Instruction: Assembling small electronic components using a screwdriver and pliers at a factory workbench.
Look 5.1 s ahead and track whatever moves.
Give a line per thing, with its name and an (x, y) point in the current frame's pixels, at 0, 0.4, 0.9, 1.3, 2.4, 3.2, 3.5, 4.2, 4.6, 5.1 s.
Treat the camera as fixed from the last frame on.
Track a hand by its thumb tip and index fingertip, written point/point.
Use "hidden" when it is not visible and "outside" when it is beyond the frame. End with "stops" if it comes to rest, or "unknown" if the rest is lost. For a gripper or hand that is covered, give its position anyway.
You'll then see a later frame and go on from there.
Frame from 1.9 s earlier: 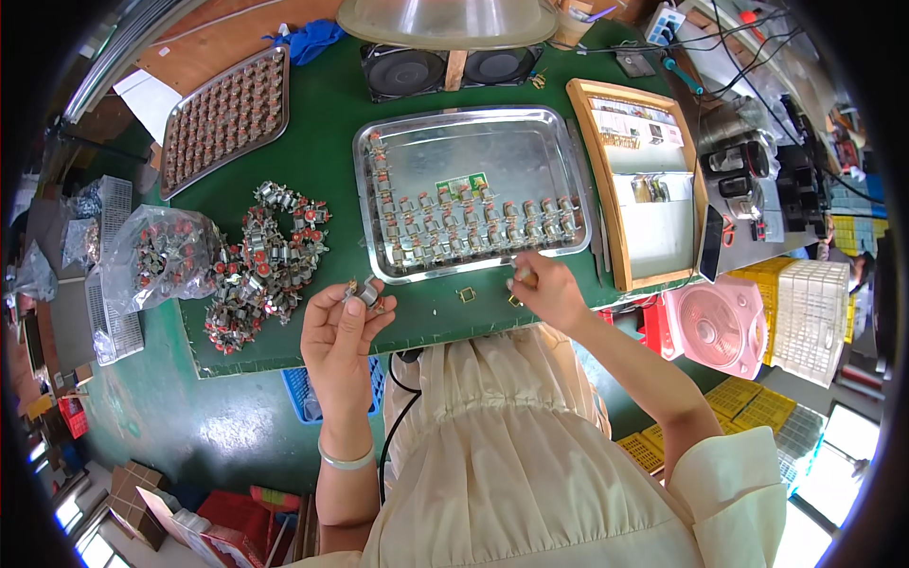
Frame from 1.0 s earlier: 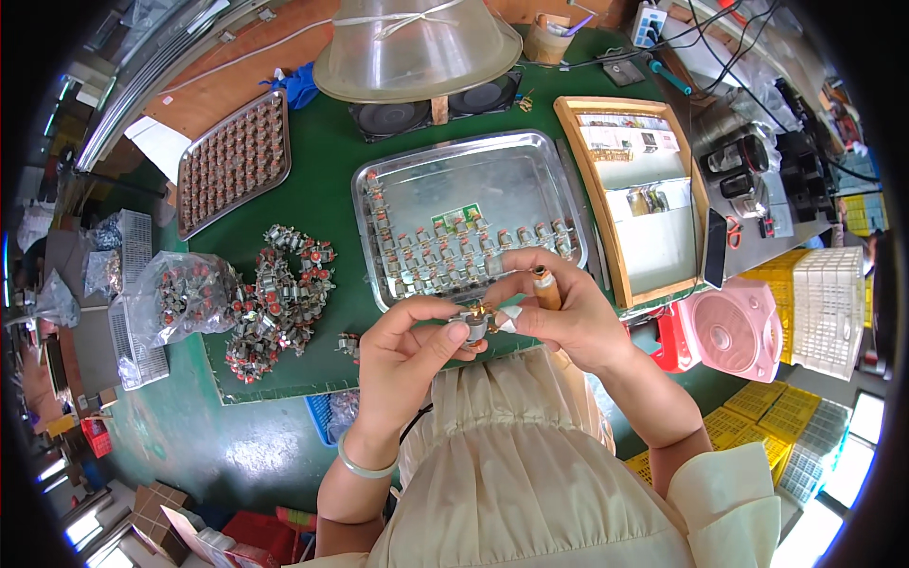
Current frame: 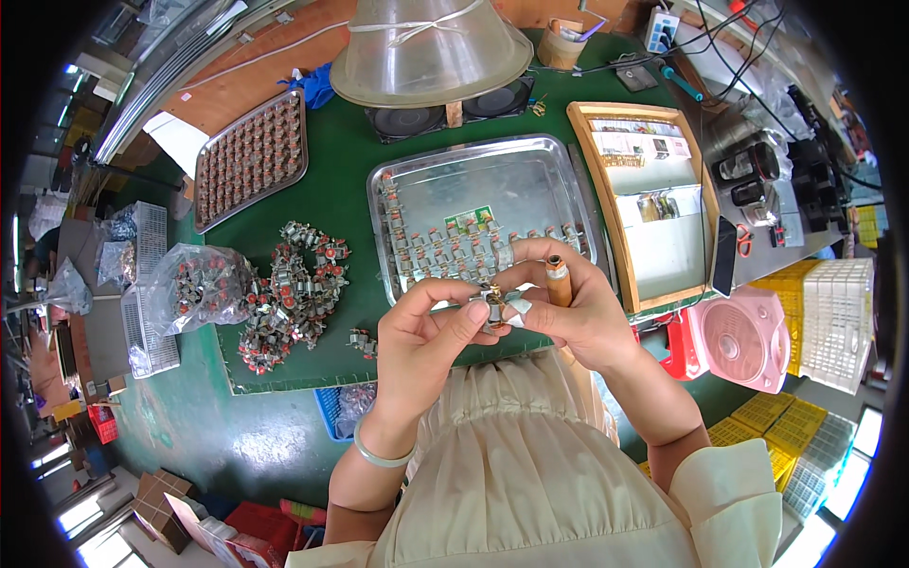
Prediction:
silver coil component: (491, 308) (487, 295) (458, 263) (441, 254) (432, 270) (425, 268) (503, 315) (528, 337) (532, 336) (527, 321)
small brass frame clip: (493, 295) (487, 293) (462, 258) (444, 248) (433, 265) (424, 263) (503, 315) (528, 337) (532, 336) (527, 321)
orange-handled screwdriver: (558, 283) (596, 295) (552, 322) (526, 306) (516, 309) (533, 299) (630, 285) (598, 275) (588, 274) (569, 275)
left hand: (480, 306)/(474, 288) (481, 312)/(470, 283) (440, 277)/(436, 231) (424, 273)/(419, 228) (424, 291)/(399, 245) (417, 285)/(398, 243) (499, 336)/(493, 291) (525, 348)/(532, 318) (527, 350)/(534, 318) (526, 333)/(527, 302)
right hand: (523, 313)/(514, 247) (541, 305)/(540, 261) (560, 337)/(559, 295) (537, 326)/(531, 282) (569, 316)/(538, 286) (545, 296)/(541, 283) (624, 294)/(635, 246) (602, 294)/(608, 209) (591, 292)/(585, 212) (578, 255)/(579, 210)

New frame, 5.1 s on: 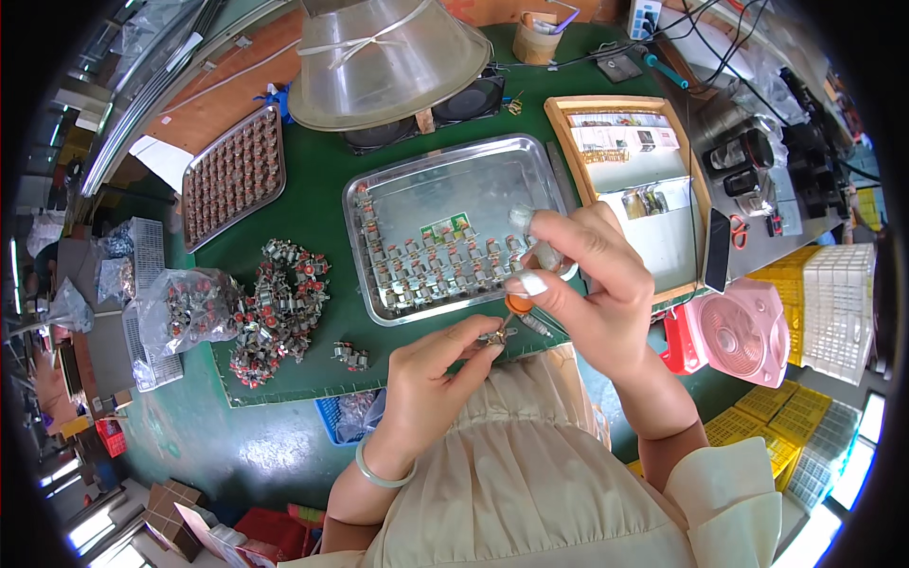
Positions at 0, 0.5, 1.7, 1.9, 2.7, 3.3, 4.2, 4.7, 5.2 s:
silver coil component: (491, 338) (484, 331) (496, 341) (495, 336) (471, 295) (471, 308) (470, 303) (413, 287) (412, 283)
small brass frame clip: (491, 338) (484, 331) (496, 341) (495, 336) (468, 291) (468, 301) (469, 297) (417, 282) (416, 277)
orange-handled screwdriver: (523, 297) (519, 294) (533, 285) (547, 288) (606, 255) (563, 281) (605, 289) (541, 342) (505, 342)
left hand: (491, 350)/(490, 319) (484, 345)/(480, 314) (494, 352)/(493, 321) (493, 349)/(489, 318) (464, 310)/(461, 269) (436, 298)/(457, 272) (451, 312)/(455, 266) (401, 307)/(399, 260) (393, 301)/(392, 262)
right hand: (534, 274)/(531, 227) (524, 276)/(532, 222) (538, 285)/(535, 218) (549, 281)/(560, 244) (577, 266)/(601, 241) (515, 276)/(506, 266) (595, 304)/(590, 262) (528, 364)/(549, 308) (499, 353)/(497, 313)

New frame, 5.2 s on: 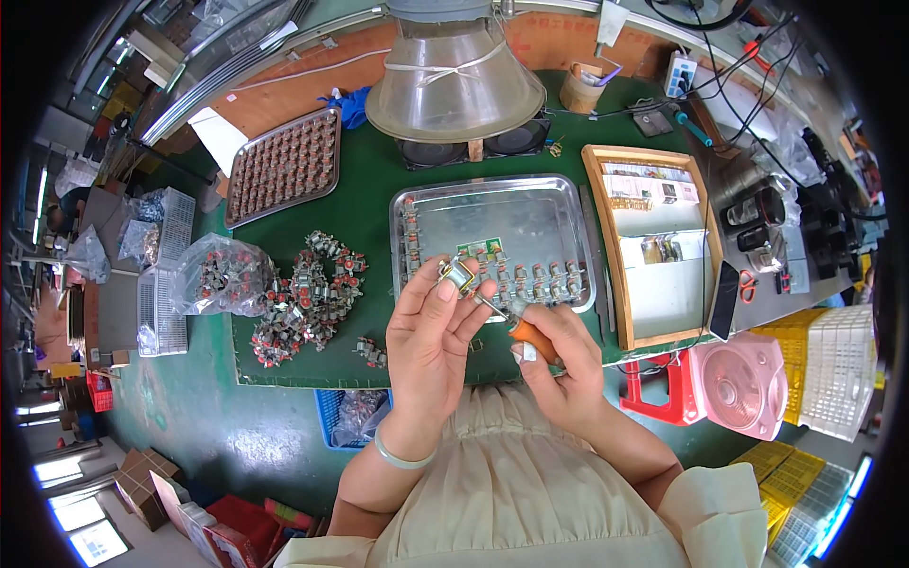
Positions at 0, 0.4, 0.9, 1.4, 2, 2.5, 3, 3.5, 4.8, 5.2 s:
silver coil component: (459, 275) (461, 278) (510, 327) (520, 334) (525, 328) (533, 325) (526, 317) (507, 305) (481, 283) (460, 276)
small brass frame clip: (463, 271) (464, 274) (510, 326) (521, 334) (525, 328) (533, 325) (520, 313) (506, 301) (484, 282) (462, 274)
orange-handled screwdriver: (530, 338) (529, 341) (623, 310) (582, 284) (574, 281) (581, 274) (615, 288) (586, 302) (581, 337) (541, 335)
left hand: (442, 287)/(444, 257) (450, 292)/(446, 257) (504, 342)/(508, 310) (515, 346)/(524, 317) (517, 340)/(524, 311) (522, 339)/(526, 311) (517, 327)/(522, 301) (480, 294)/(499, 277) (455, 284)/(472, 273) (433, 279)/(447, 274)
right hand: (522, 349)/(527, 311) (551, 317)/(509, 326) (594, 336)/(623, 274) (589, 303)/(603, 234) (574, 293)/(587, 241) (580, 278)/(594, 228) (555, 298)/(602, 281) (546, 305)/(537, 292) (600, 325)/(578, 312) (538, 352)/(538, 311)

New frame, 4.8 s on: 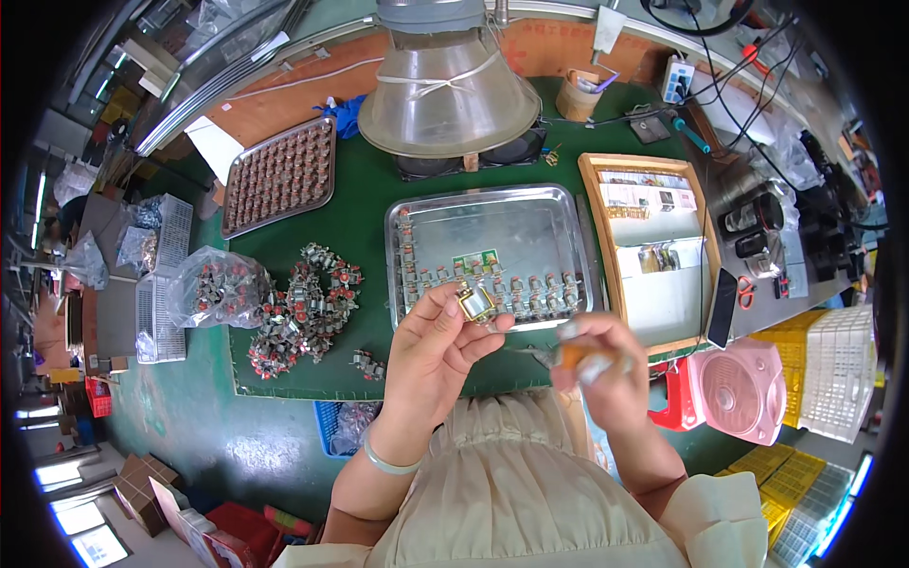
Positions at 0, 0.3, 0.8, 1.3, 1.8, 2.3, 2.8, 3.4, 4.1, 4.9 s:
silver coil component: (474, 302) (453, 295) (440, 293) (423, 308) (424, 318) (443, 330) (444, 325) (405, 302) (427, 298) (462, 302)
small brass frame clip: (477, 301) (456, 294) (442, 290) (424, 304) (425, 313) (443, 325) (444, 320) (403, 296) (423, 294) (456, 301)
orange-handled screwdriver: (575, 355) (535, 354) (516, 354) (495, 351) (539, 312) (534, 308) (544, 305) (474, 333) (504, 325) (534, 332)
left hand: (448, 304)/(466, 292) (427, 299)/(441, 293) (414, 299)/(429, 282) (396, 308)/(412, 293) (390, 311)/(416, 294) (410, 315)/(438, 305) (411, 310)/(435, 303) (381, 304)/(384, 293) (403, 309)/(399, 293) (435, 304)/(437, 290)
right hand: (595, 344)/(573, 330) (532, 371)/(532, 329) (518, 361)/(504, 331) (491, 364)/(487, 333) (483, 323)/(461, 286) (476, 299)/(474, 287) (490, 299)/(481, 284) (424, 327)/(426, 305) (455, 326)/(441, 306) (478, 326)/(479, 301)

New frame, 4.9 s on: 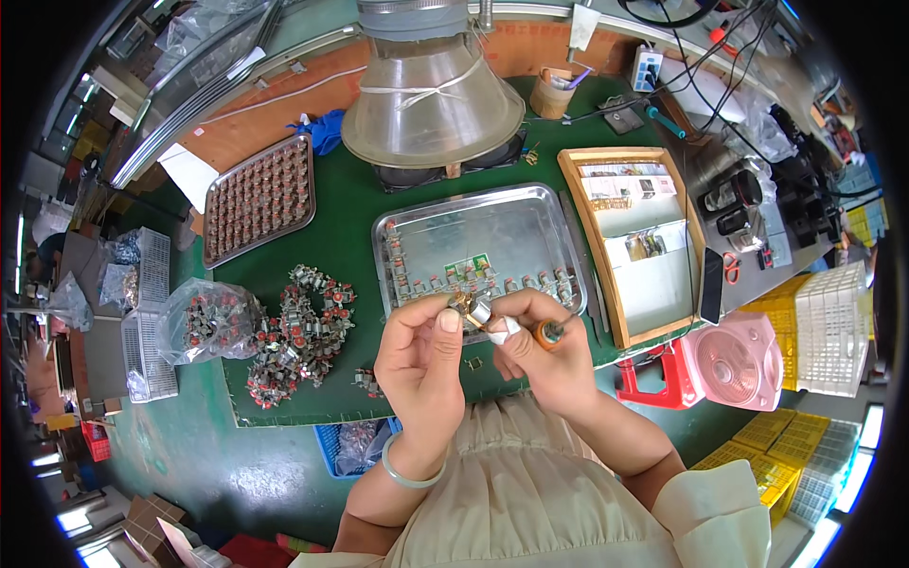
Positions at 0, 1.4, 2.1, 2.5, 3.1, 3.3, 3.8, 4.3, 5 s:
silver coil component: (474, 311) (474, 285) (512, 291) (521, 301) (515, 301) (517, 294) (510, 295) (514, 308) (526, 313)
small brass frame clip: (469, 311) (469, 284) (508, 289) (517, 300) (511, 300) (511, 293) (506, 298) (509, 311) (520, 318)
orange-handled screwdriver: (548, 332) (580, 329) (598, 329) (603, 318) (583, 336) (539, 362) (566, 363) (613, 337) (598, 318)
small grey cutting pliers: hidden (646, 257) (811, 202) (873, 311) (729, 295) (567, 339) stops
steel tweezers: hidden hidden hidden hidden hidden hidden (553, 354) (578, 313) (561, 293)
left hand: (449, 317)/(448, 302) (458, 286)/(462, 274) (493, 292)/(495, 278) (500, 301)/(504, 288) (497, 303)/(500, 292) (495, 292)/(500, 280) (488, 300)/(498, 293) (489, 309)/(505, 296) (500, 311)/(516, 303)
right hand: (492, 334)/(489, 308) (547, 332)/(557, 308) (554, 339)/(564, 308) (570, 349)/(557, 332) (556, 345)/(552, 353) (527, 366)/(535, 352) (556, 364)/(566, 348) (578, 338)/(581, 311) (557, 323)/(550, 289)

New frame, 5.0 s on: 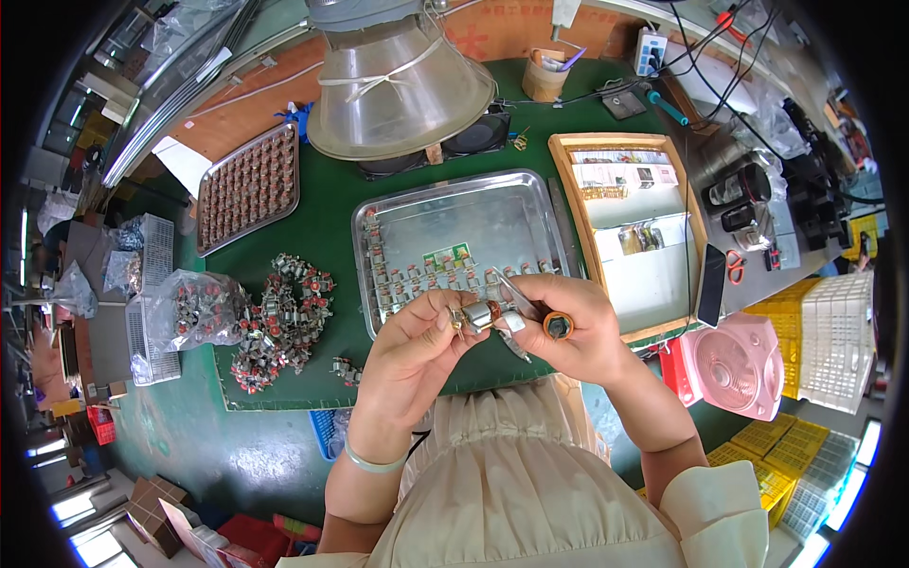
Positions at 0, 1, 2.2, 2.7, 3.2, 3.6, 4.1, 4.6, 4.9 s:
silver coil component: (476, 317) (469, 310) (464, 304) (475, 307) (457, 301) (449, 298) (450, 304) (444, 295) (413, 301)
small brass frame clip: (469, 321) hidden (456, 304) (469, 308) (451, 302) (445, 303) (446, 309) (440, 298) (413, 302)
orange-handled screwdriver: (558, 325) (533, 356) (561, 335) (571, 329) (577, 340) (563, 347) (551, 367) (542, 374) (541, 352)
steel tweezers: (517, 295) (492, 322) (481, 325) (493, 336) (518, 343) (530, 331) (495, 333) (492, 331) (524, 340)
left hand: (444, 314)/(466, 305) (462, 312)/(462, 299) (464, 332)/(442, 304) (476, 338)/(452, 306) (464, 334)/(437, 294) (460, 322)/(436, 316) (455, 323)/(440, 325) (448, 320)/(433, 315) (423, 314)/(389, 285)
right hand: (511, 328)/(505, 291) (500, 330)/(493, 296) (509, 350)/(503, 327) (519, 353)/(505, 337) (535, 361)/(522, 341) (546, 355)/(537, 331) (512, 368)/(507, 325) (511, 363)/(507, 327) (540, 356)/(540, 340)

